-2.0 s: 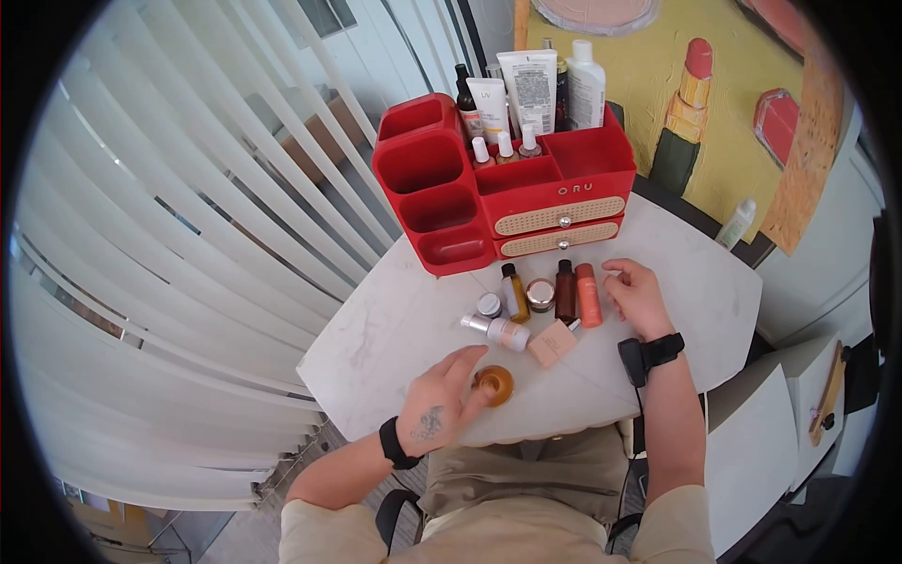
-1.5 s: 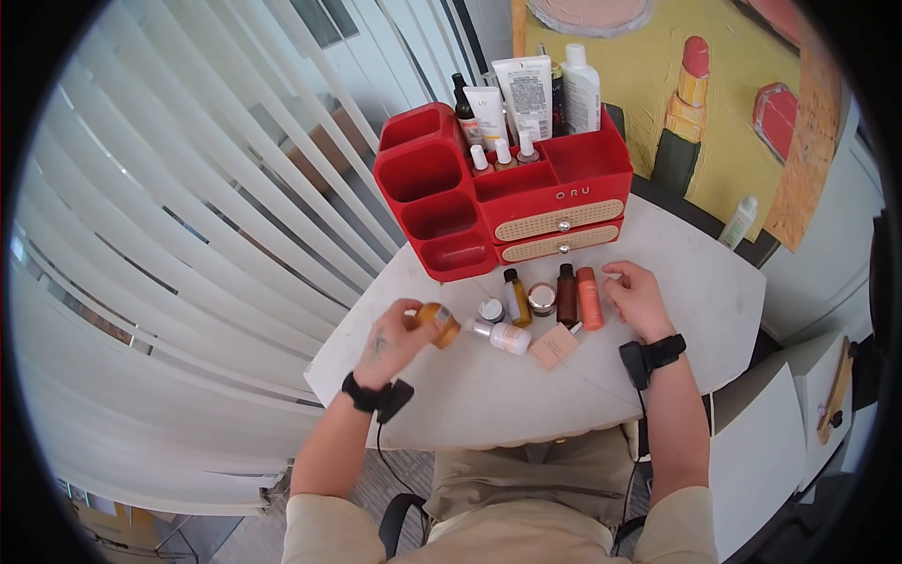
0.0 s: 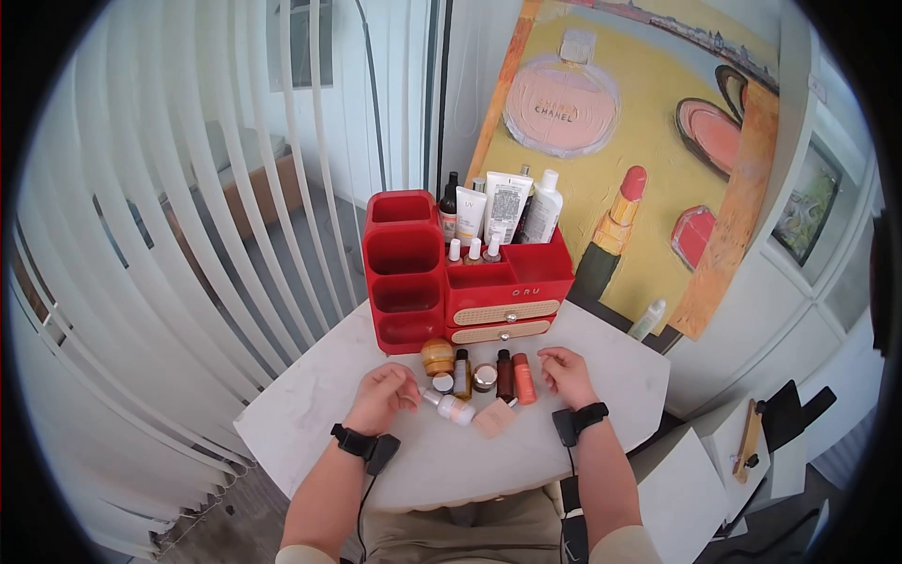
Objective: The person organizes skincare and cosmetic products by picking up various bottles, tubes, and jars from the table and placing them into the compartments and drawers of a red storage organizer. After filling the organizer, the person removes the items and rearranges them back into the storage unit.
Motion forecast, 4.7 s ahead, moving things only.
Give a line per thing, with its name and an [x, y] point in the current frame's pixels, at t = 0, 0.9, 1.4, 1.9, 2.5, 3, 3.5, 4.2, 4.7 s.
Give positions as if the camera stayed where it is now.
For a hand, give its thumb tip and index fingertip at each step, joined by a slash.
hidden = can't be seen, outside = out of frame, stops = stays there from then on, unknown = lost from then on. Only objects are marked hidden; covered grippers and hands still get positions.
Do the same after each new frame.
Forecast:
flat white lotion bottle: [543, 211] [541, 213] [545, 210] [604, 295] [502, 462] [480, 466] [436, 450] stops
left hand: [400, 372]/[409, 378] [387, 363]/[400, 367] [390, 363]/[403, 366] [390, 361]/[405, 364] [391, 362]/[405, 364] [393, 364]/[406, 365] [386, 363]/[399, 364] stops
right hand: [545, 360]/[539, 357] [547, 205]/[565, 188] [545, 202]/[559, 192] [625, 283]/[617, 281] [532, 453]/[524, 450] [507, 488]/[506, 454] [457, 478]/[464, 446] [524, 220]/[538, 197] [511, 196]/[517, 192]

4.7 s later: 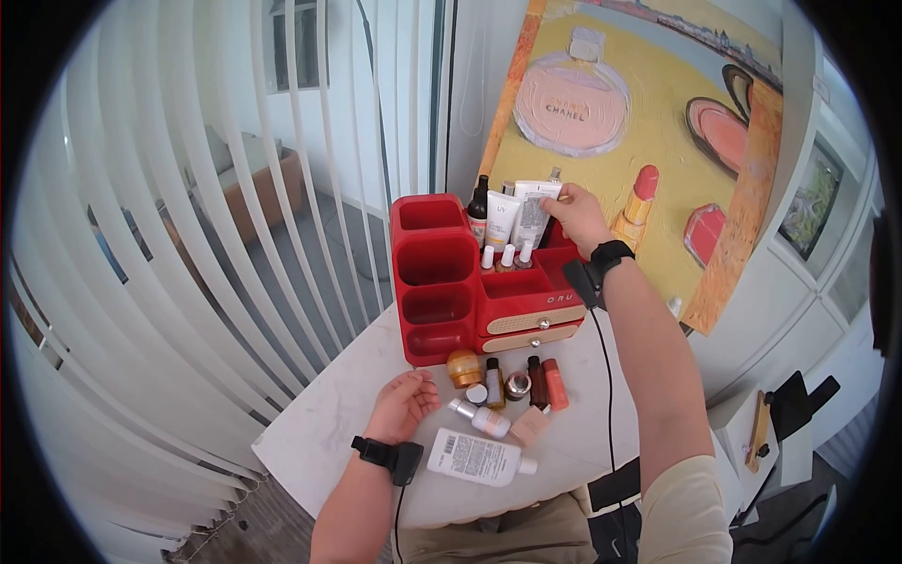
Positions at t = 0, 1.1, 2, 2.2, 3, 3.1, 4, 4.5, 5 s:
large white tube with black print: [533, 214] [583, 442] [576, 448] stops
white sunscreen tube with silver cap: [500, 221] [500, 221] [500, 221] [500, 221] [510, 226] [511, 227] [493, 225] [426, 406] [433, 408]
left hand: [416, 376]/[429, 376] [417, 378]/[431, 377] [425, 380]/[438, 379] [450, 370]/[459, 363] [533, 221]/[501, 197] [528, 218]/[501, 202] [466, 194]/[457, 203] [394, 383]/[394, 391] [410, 384]/[407, 383]
right hand: [544, 200]/[548, 196] [621, 427]/[617, 433] [617, 340]/[613, 343] [619, 331]/[612, 334] [631, 328]/[621, 324] stops

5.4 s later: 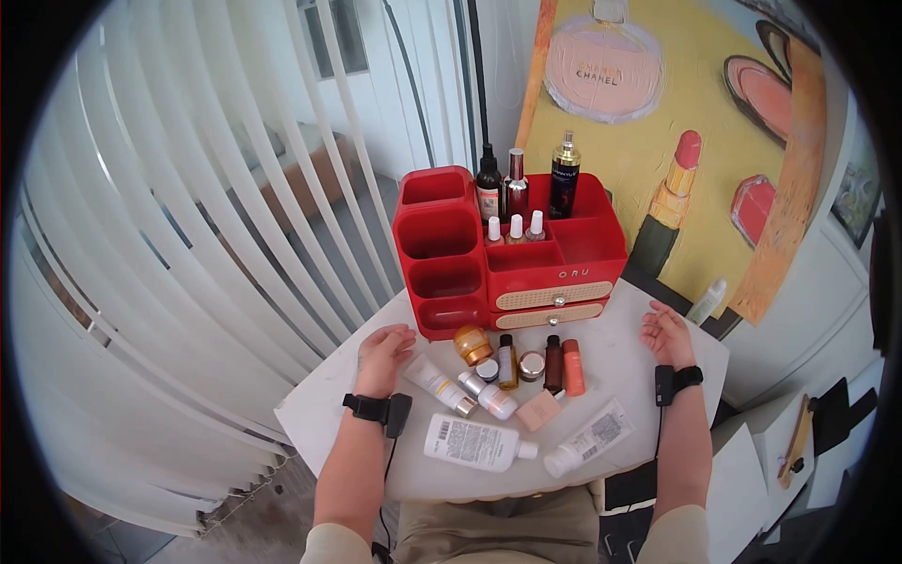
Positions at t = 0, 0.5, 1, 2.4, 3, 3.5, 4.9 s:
yellow-green nail polish with white cap: [516, 230] [516, 230] [516, 228] [562, 393] [530, 387] stops
clear nail polish with white cap: [536, 227] [536, 227] [535, 220] [564, 421] stops
navy spray bottle with gold top: [564, 179] [564, 179] [564, 179] [564, 179] [564, 179] [564, 179] [639, 238]
right hand: [661, 311]/[652, 305] [622, 262]/[620, 252] [509, 231]/[510, 211] [573, 393]/[568, 385] [571, 398]/[568, 386] [588, 380]/[584, 370] [646, 221]/[648, 224]

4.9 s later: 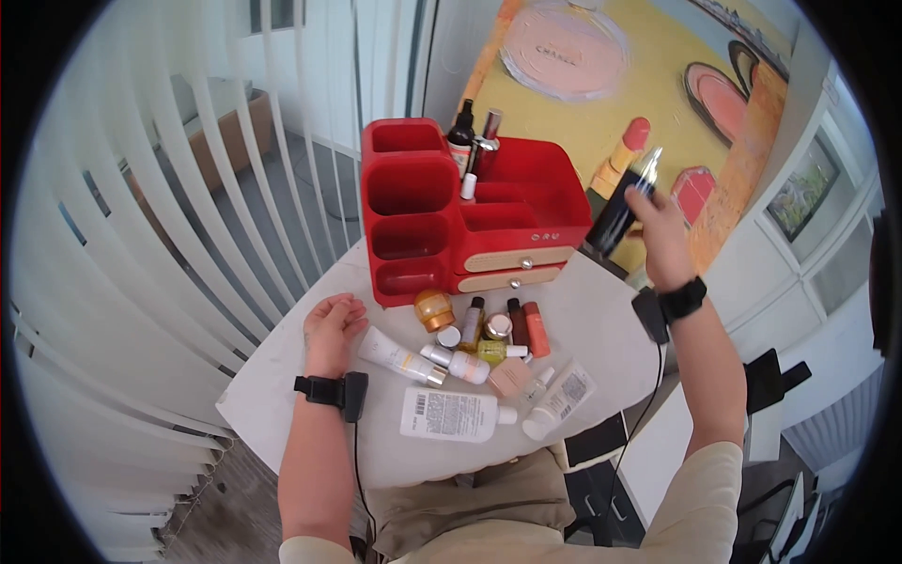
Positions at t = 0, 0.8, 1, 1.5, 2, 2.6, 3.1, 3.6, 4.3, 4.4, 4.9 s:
navy spray bottle with gold top: [622, 207] [559, 328] stops
upper red drawer with woven front: [521, 259] [521, 259] [521, 259] [521, 259] [517, 258] [531, 305] stops
round jar with black lid: hidden hidden hidden hidden hidden [571, 271] [569, 270] [560, 265] [640, 294] [638, 326] [626, 329]
right hand: [630, 193]/[625, 196] [570, 311]/[569, 327] [577, 318]/[574, 333] [593, 312]/[590, 318] [530, 260]/[530, 277] [544, 308]/[544, 328] [569, 277]/[592, 260] [552, 280]/[576, 255] [629, 301]/[648, 279] [631, 337]/[644, 313] [613, 338]/[628, 305]

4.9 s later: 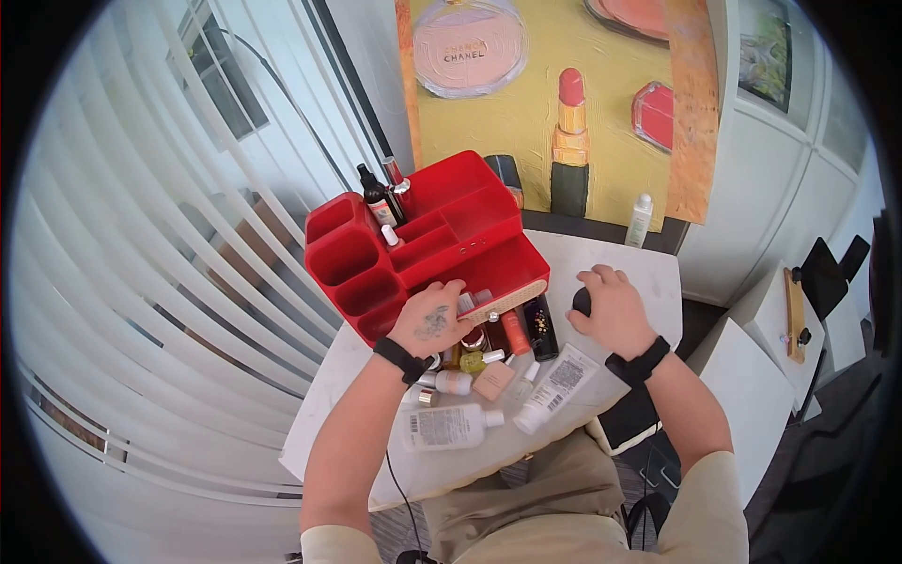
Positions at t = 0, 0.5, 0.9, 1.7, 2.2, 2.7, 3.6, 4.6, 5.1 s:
upper red drawer with woven front: [493, 309] [489, 308] [475, 284] [470, 271] stops
small clear bottle with white label: [469, 300] [468, 300] [429, 280] [513, 368] [504, 373] stops
dark brown spray bottle with cream label: [376, 197] [376, 197] [376, 197] [376, 197] [376, 197] [378, 200] [379, 236] [439, 355] [439, 355]
left hand: [468, 323]/[460, 287] [460, 302]/[462, 291] [420, 286]/[422, 261] [499, 364]/[495, 342] [421, 354]/[416, 329] [375, 184]/[365, 152] [337, 218]/[334, 211] [325, 355]/[335, 347] [340, 363]/[350, 354]
right hand: [579, 315]/[582, 276] [511, 304]/[514, 283] [492, 284]/[497, 259] [593, 319]/[602, 290] [617, 284]/[614, 277] [627, 262]/[621, 259] [628, 265]/[622, 261] [629, 262]/[623, 260] [457, 215]/[462, 206]

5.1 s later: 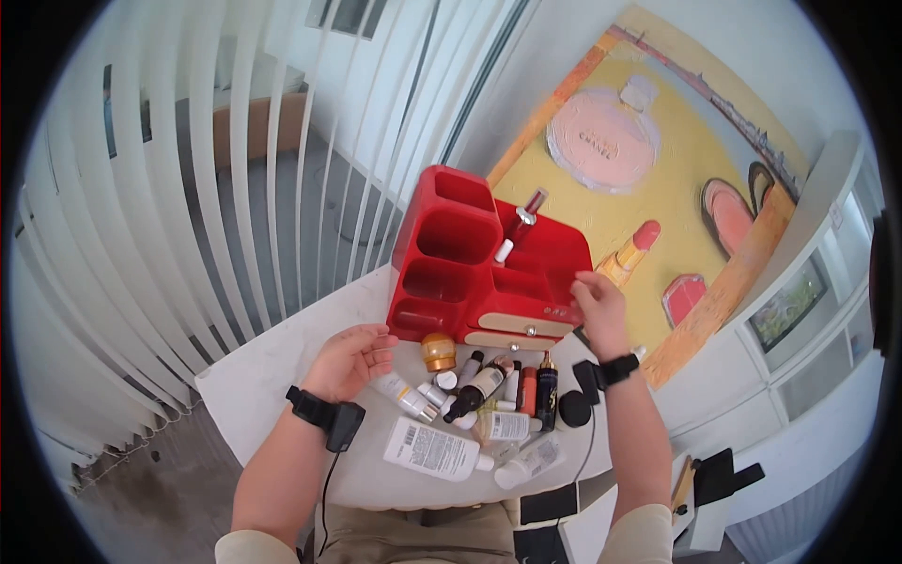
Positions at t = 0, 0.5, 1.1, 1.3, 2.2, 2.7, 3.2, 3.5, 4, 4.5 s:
coral nail polish with white cap: [503, 251] [503, 251] [503, 251] [503, 251] [503, 251] [504, 251] [564, 303] [530, 396] [516, 404] [516, 404]
shiny red and silver pump bottle: [524, 219] [528, 213] [571, 343] [539, 374] [525, 378] stops
left hand: [369, 330]/[383, 327] [351, 319]/[365, 317] [353, 319]/[368, 317] [356, 321]/[371, 319] [361, 324]/[375, 321] [348, 317]/[366, 309] [346, 315]/[364, 308] [352, 318]/[367, 310] stops
right hand: [577, 284]/[577, 278] [530, 206]/[532, 207] [595, 317]/[584, 324] [569, 359]/[561, 362] [578, 359]/[578, 359] [513, 252]/[520, 244] [587, 293]/[576, 300] [556, 386]/[547, 389] [633, 380]/[624, 376] [620, 389]/[611, 384]

